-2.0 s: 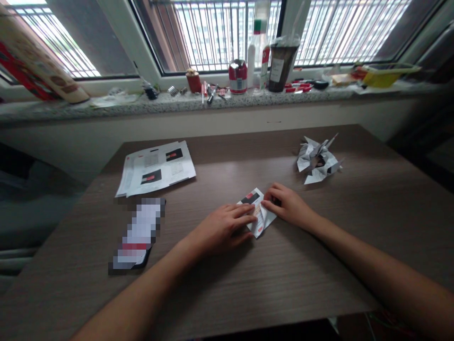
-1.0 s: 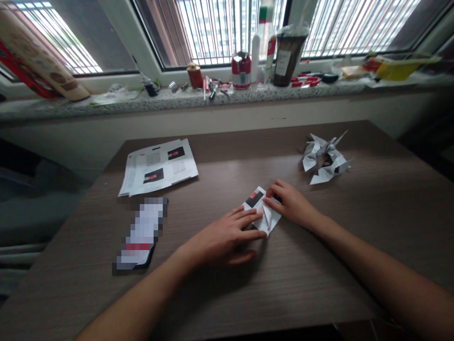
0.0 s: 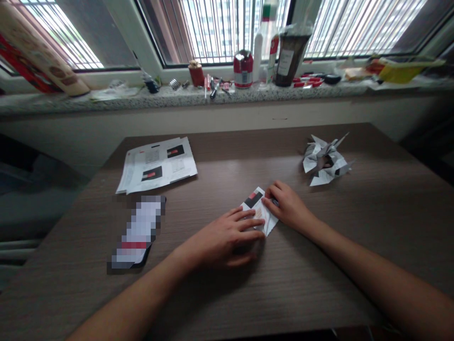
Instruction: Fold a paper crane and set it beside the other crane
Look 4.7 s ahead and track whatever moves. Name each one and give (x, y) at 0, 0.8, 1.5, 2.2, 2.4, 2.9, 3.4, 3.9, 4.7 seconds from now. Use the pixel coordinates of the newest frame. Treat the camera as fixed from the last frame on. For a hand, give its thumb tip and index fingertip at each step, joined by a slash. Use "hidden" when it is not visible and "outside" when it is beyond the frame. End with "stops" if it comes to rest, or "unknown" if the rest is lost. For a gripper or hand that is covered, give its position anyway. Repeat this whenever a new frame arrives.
left hand: (255, 259)/(269, 242) (252, 261)/(270, 242) (253, 258)/(270, 234) (256, 258)/(270, 227) (256, 257)/(271, 226) (253, 242)/(269, 227) (253, 238)/(268, 226) (255, 242)/(268, 226) (250, 235)/(265, 228)
right hand: (264, 198)/(267, 201) (264, 198)/(266, 200) (264, 197)/(268, 201) (264, 197)/(267, 200) (264, 197)/(267, 200) (264, 197)/(268, 201) (264, 197)/(268, 201) (268, 202)/(264, 200) (268, 219)/(257, 207)

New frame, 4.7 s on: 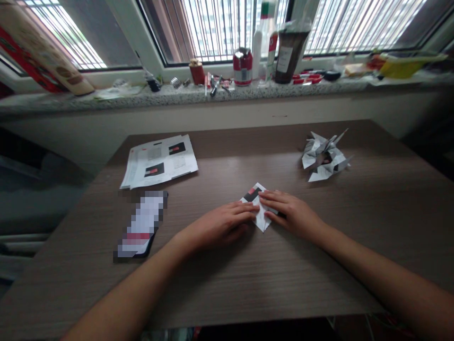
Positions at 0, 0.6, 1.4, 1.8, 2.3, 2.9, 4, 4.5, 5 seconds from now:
left hand: (248, 228)/(263, 222) (246, 229)/(267, 223) (249, 230)/(266, 222) (248, 230)/(267, 223) (248, 231)/(267, 224) (247, 238)/(267, 232) (247, 239)/(267, 227) (248, 246)/(267, 237) (255, 248)/(268, 223)

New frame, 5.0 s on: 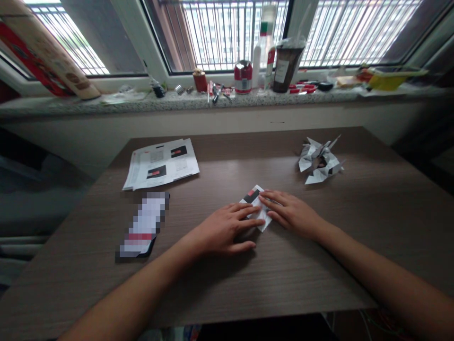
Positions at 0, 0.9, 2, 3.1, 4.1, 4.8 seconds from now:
left hand: (254, 247)/(267, 223) (256, 245)/(267, 222) (256, 243)/(267, 222) (256, 245)/(267, 225) (256, 247)/(269, 231) (248, 225)/(263, 216)
right hand: (270, 214)/(258, 198) (274, 219)/(262, 201) (279, 232)/(264, 211) (275, 242)/(259, 213) (270, 216)/(261, 195) (268, 219)/(257, 199)

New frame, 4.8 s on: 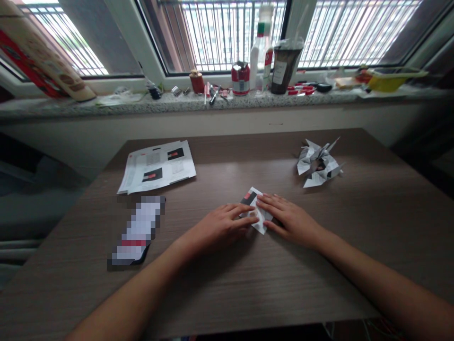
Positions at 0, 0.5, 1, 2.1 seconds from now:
left hand: (245, 230)/(260, 221) (240, 219)/(249, 214) (243, 216)/(245, 216) (251, 206)/(250, 204)
right hand: (266, 223)/(255, 203) (266, 227)/(254, 204) (266, 227)/(254, 210) (267, 229)/(256, 220)

